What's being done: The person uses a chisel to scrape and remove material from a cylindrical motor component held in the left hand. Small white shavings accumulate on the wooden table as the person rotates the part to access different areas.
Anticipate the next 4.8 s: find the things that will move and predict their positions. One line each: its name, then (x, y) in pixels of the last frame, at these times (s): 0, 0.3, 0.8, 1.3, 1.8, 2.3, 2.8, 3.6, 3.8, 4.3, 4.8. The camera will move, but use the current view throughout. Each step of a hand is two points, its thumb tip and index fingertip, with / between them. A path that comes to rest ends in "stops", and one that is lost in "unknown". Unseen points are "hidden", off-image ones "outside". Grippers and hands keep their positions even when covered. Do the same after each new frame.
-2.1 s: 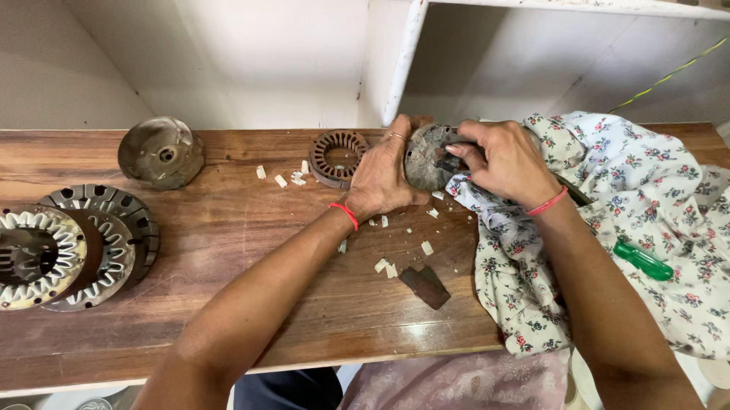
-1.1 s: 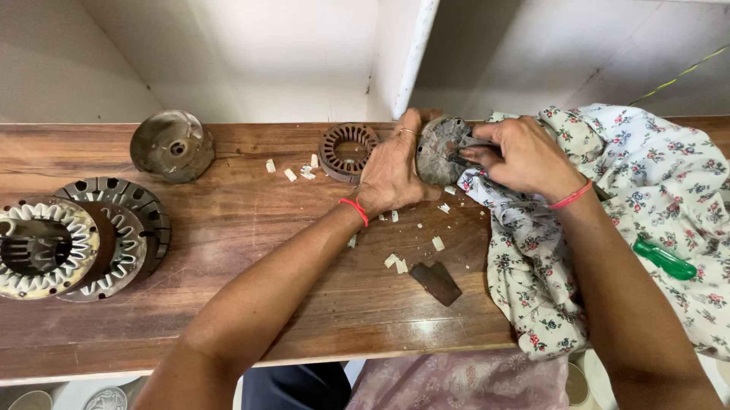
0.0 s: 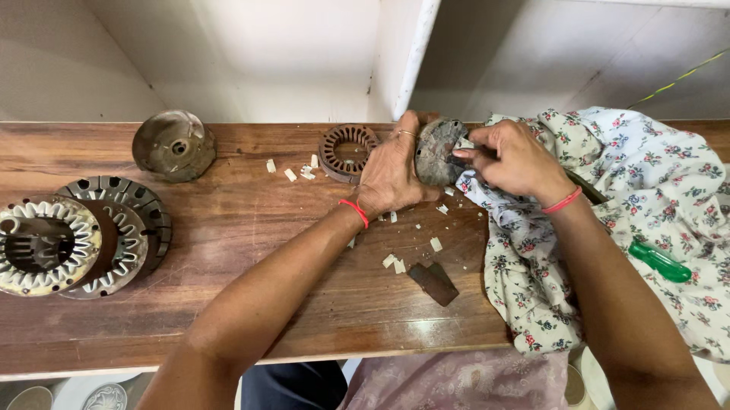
flat dark metal chisel: (479, 149) (478, 159) (491, 168) (468, 172) (471, 203) (477, 203) (476, 202) (472, 212) (481, 207) (499, 191) (499, 192)
left hand: (440, 196)/(424, 121) (448, 201)/(422, 122) (423, 207)/(443, 118) (428, 192)/(437, 113) (430, 191)/(436, 110) (432, 189)/(435, 109) (431, 189)/(433, 109) (432, 184)/(433, 104) (433, 187)/(437, 104) (443, 195)/(434, 106) (426, 185)/(426, 109)
right hand: (473, 159)/(461, 149) (467, 170)/(468, 165) (480, 184)/(480, 160) (449, 178)/(460, 157) (443, 178)/(456, 159) (453, 174)/(457, 162) (447, 173)/(450, 166) (437, 187)/(437, 177) (451, 181)/(454, 172) (501, 180)/(481, 155) (486, 192)/(473, 160)

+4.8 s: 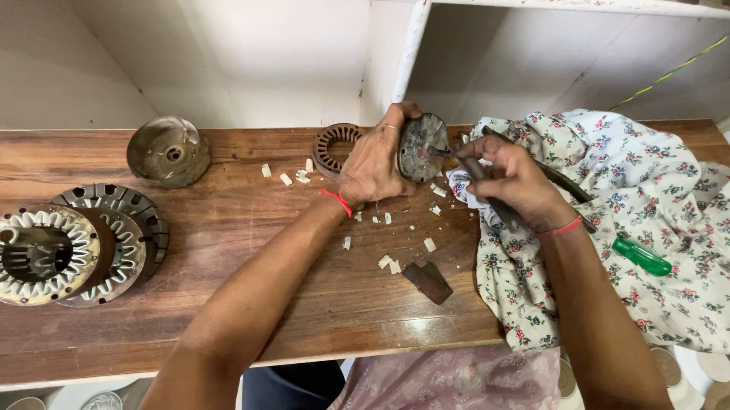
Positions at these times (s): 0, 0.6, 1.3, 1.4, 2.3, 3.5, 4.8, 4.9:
flat dark metal chisel: (488, 191) (459, 188) (466, 186) (462, 182) (468, 178) (457, 179) (448, 187) (450, 191)
right hand: (476, 193)/(462, 161) (435, 188)/(445, 157) (446, 181)/(444, 165) (442, 182)/(442, 167) (459, 192)/(456, 172) (453, 188)/(450, 175) (449, 199)/(447, 182) (451, 198)/(448, 180)

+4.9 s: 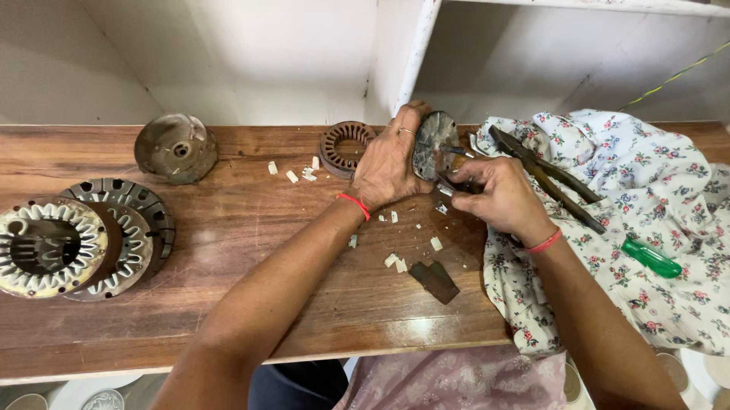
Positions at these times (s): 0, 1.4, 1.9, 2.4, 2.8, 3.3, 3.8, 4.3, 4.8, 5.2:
flat dark metal chisel: (454, 189) (465, 187) (465, 191) (452, 187) (452, 185) (452, 187) (450, 186) (463, 190) (464, 174) (462, 178)
left hand: (431, 190)/(429, 107) (404, 189)/(427, 110) (424, 190)/(430, 109) (432, 197)/(433, 109) (430, 195)/(431, 107) (432, 196)/(430, 106) (435, 194)/(427, 105) (411, 204)/(424, 107) (433, 195)/(421, 103) (433, 192)/(421, 104)
right hand: (456, 197)/(452, 178) (460, 200)/(456, 182) (451, 188)/(446, 171) (452, 197)/(447, 178) (452, 200)/(450, 177) (449, 201)/(448, 184) (459, 197)/(455, 174) (472, 204)/(457, 185) (452, 177)/(453, 162) (448, 174)/(444, 166)

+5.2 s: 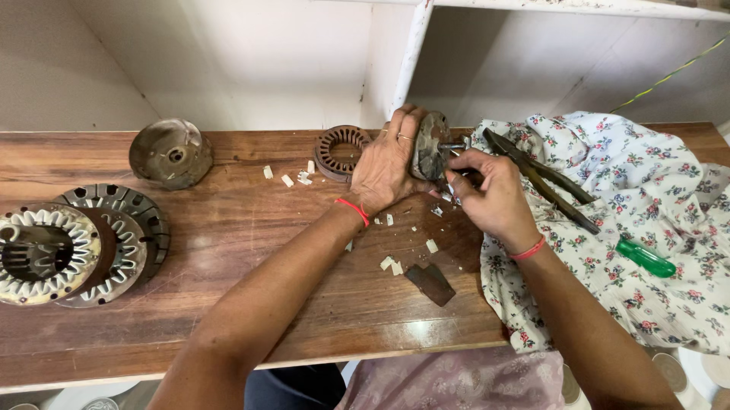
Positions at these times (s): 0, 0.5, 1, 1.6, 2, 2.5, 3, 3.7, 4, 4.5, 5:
flat dark metal chisel: (462, 182) (463, 185) (463, 183) (462, 183) (461, 186) (463, 187) (479, 182) (476, 175) (474, 170) (472, 171) (462, 184)
left hand: (433, 195)/(423, 109) (432, 194)/(426, 109) (432, 199)/(426, 108) (432, 195)/(426, 108) (428, 194)/(426, 107) (434, 197)/(427, 106) (412, 207)/(437, 102) (434, 199)/(439, 106) (435, 200)/(438, 104) (435, 200)/(437, 106) (432, 192)/(437, 100)
right hand: (449, 178)/(444, 170) (455, 191)/(453, 177) (456, 190)/(450, 176) (464, 194)/(455, 177) (454, 196)/(447, 184) (460, 194)/(455, 181) (468, 195)/(464, 181) (459, 182)/(461, 169) (457, 175)/(459, 166) (458, 174)/(458, 162) (451, 185)/(445, 174)

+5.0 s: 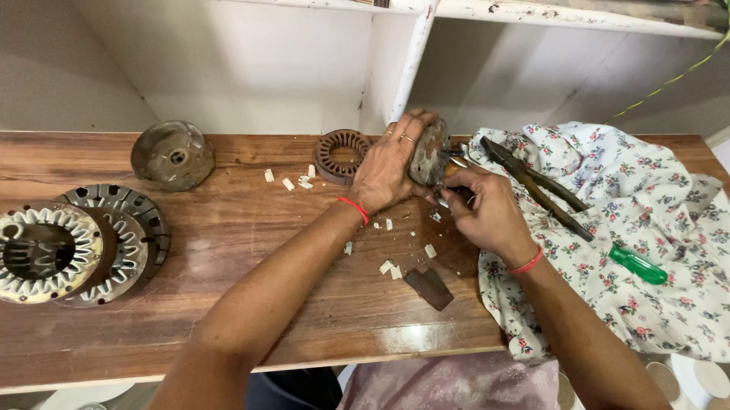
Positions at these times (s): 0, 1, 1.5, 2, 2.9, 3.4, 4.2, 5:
flat dark metal chisel: (459, 194) (457, 180) (467, 177) (454, 176) (459, 176) (469, 181) (458, 176) (463, 174)
right hand: (448, 195)/(443, 184) (447, 182)/(444, 173) (462, 182)/(458, 172) (463, 185)/(451, 174) (459, 182)/(453, 171) (468, 184)/(463, 173) (464, 199)/(456, 181) (468, 176)/(459, 174)

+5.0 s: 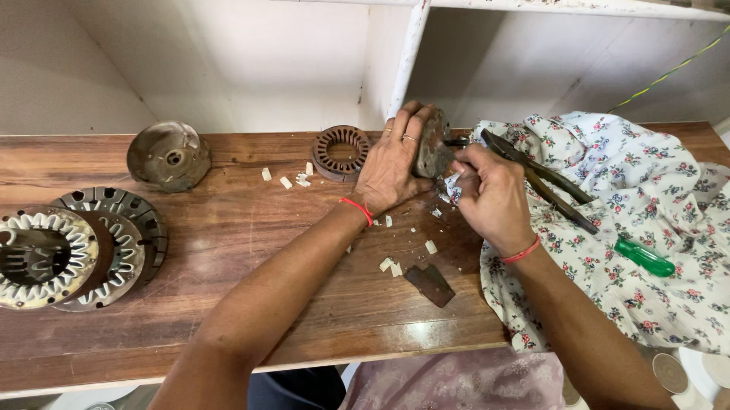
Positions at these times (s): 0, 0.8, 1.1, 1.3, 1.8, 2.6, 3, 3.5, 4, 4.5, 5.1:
flat dark metal chisel: (462, 167) (456, 165) (456, 161) (454, 174) (493, 140) (467, 136) (462, 139) (466, 146) (467, 146) (473, 135) (465, 135)
left hand: (426, 192)/(428, 106) (428, 187)/(432, 104) (424, 190)/(430, 104) (430, 189)/(431, 104) (433, 178)/(427, 100) (434, 175)/(435, 113) (423, 183)/(440, 132) (433, 187)/(444, 130) (435, 188)/(443, 130) (434, 195)/(440, 112) (429, 202)/(436, 121)
right hand: (466, 169)/(457, 168) (473, 180)/(458, 173) (475, 169)/(457, 161) (475, 186)/(459, 177) (497, 143)/(492, 139) (456, 146)/(458, 120) (455, 151)/(451, 130) (459, 156)/(458, 138) (452, 151)/(451, 140) (457, 142)/(461, 122) (459, 131)/(459, 128)

